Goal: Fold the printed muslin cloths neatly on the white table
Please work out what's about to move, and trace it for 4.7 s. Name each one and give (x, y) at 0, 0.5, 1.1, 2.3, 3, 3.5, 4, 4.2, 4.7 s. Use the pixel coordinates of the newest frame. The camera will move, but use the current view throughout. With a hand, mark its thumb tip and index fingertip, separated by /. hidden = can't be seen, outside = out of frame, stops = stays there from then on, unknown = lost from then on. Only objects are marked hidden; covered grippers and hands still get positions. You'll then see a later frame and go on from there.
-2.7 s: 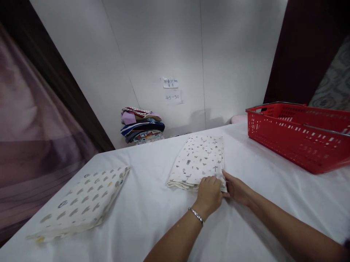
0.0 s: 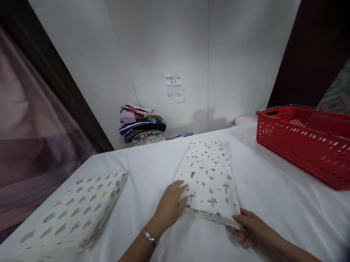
left hand: (183, 200)/(188, 188) (210, 212)/(208, 191) (227, 236)/(227, 206) unknown
right hand: (230, 215)/(232, 218) (233, 217)/(234, 223) (240, 184)/(241, 185) (229, 165)/(233, 167) (229, 174)/(237, 177) (226, 163)/(233, 167) (226, 160)/(232, 161) (226, 158)/(232, 160) (225, 173)/(219, 169)

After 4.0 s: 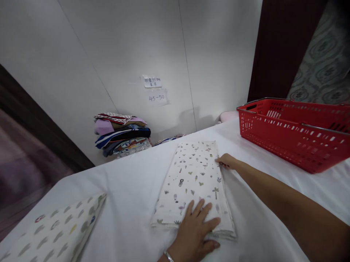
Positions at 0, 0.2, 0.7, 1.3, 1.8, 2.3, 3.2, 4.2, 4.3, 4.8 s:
white muslin cloth with palm and animal print: (194, 183) (194, 184) (195, 185) (195, 184) (195, 184) (196, 196) (205, 184) (208, 182) (208, 182) (181, 195)
left hand: (217, 249)/(220, 221) (215, 249)/(220, 222) (220, 253)/(220, 222) (161, 235)/(174, 211) (157, 227)/(171, 213) (149, 251)/(170, 223) (178, 161)/(178, 159) (181, 172)/(174, 172) (181, 177)/(175, 176) (170, 168)/(168, 161)
right hand: (214, 160)/(220, 161) (215, 159)/(220, 160) (214, 176)/(208, 172) (238, 249)/(221, 236) (226, 237)/(205, 230) (250, 251)/(218, 238) (220, 158)/(213, 153) (220, 160)/(214, 157) (219, 160)/(214, 158) (209, 202)/(202, 187)

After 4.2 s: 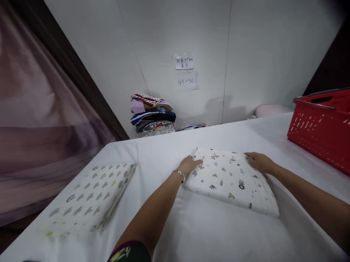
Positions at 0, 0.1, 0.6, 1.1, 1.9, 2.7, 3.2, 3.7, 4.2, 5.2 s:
white muslin cloth with palm and animal print: (230, 179) (230, 180) (199, 184) (198, 183) (197, 192) (197, 193) (195, 190) (194, 190) (194, 188) (188, 183)
left hand: (202, 162)/(194, 159) (202, 167)/(194, 163) (191, 155)/(190, 147) (182, 195)/(171, 180) (175, 220)/(171, 204) (170, 225)/(176, 211) (176, 220)/(181, 216) (175, 224)/(180, 219) (186, 227)/(189, 216) (166, 207)/(175, 200)
right hand: (249, 159)/(242, 155) (249, 160)/(242, 156) (231, 201)/(224, 183) (230, 202)/(226, 183) (227, 228)/(217, 214) (228, 230)/(217, 217) (204, 222)/(200, 218) (205, 227)/(201, 224) (204, 226)/(199, 226) (213, 207)/(208, 192)

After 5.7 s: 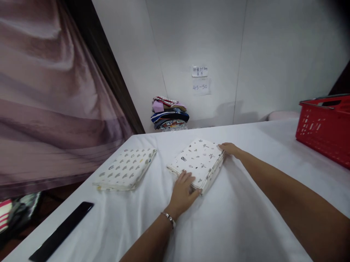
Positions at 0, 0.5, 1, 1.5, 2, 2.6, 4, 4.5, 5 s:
white muslin cloth with palm and animal print: (198, 162) (212, 169) (210, 169) stops
left hand: (198, 189)/(196, 179) (178, 184)/(186, 177) (203, 187)/(206, 185) (212, 183)/(214, 182) (222, 178)/(224, 179) (244, 176)/(243, 179) (249, 182)/(248, 178) stops
right hand: (219, 146)/(220, 146) (240, 174)/(241, 167) (251, 174)/(253, 182) (250, 180)/(246, 176) (248, 175)/(246, 176) (250, 178)/(246, 175) (253, 178)/(251, 181) stops

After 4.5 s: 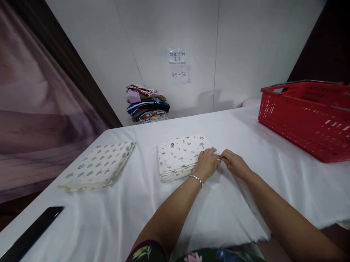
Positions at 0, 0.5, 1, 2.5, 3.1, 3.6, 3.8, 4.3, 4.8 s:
left hand: (218, 161)/(219, 159) (219, 161)/(220, 158) (217, 159)/(218, 159) (217, 161)/(218, 162) (214, 160)/(216, 159) (216, 160)/(217, 159) (215, 161)/(215, 160) (211, 165)/(211, 164) (178, 171)/(180, 169)

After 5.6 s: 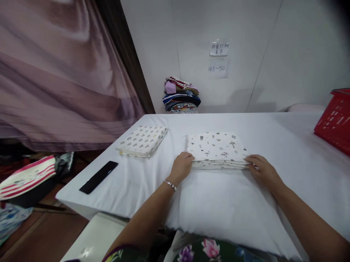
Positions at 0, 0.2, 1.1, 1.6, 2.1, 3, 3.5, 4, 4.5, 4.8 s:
left hand: (190, 162)/(196, 160) (187, 163)/(191, 159) (187, 163)/(193, 159) (186, 164)/(191, 162) (190, 159)/(189, 163) (191, 158)/(187, 156) (192, 158)/(187, 152) (192, 161)/(188, 154) (192, 161)/(191, 152) (204, 166)/(209, 161)
right hand: (249, 165)/(244, 160) (249, 165)/(245, 161) (248, 165)/(245, 160) (248, 167)/(245, 162) (246, 160)/(245, 162) (245, 158)/(247, 151) (246, 154)/(245, 146) (245, 161)/(247, 155) (240, 163)/(233, 155) (233, 165)/(224, 159)

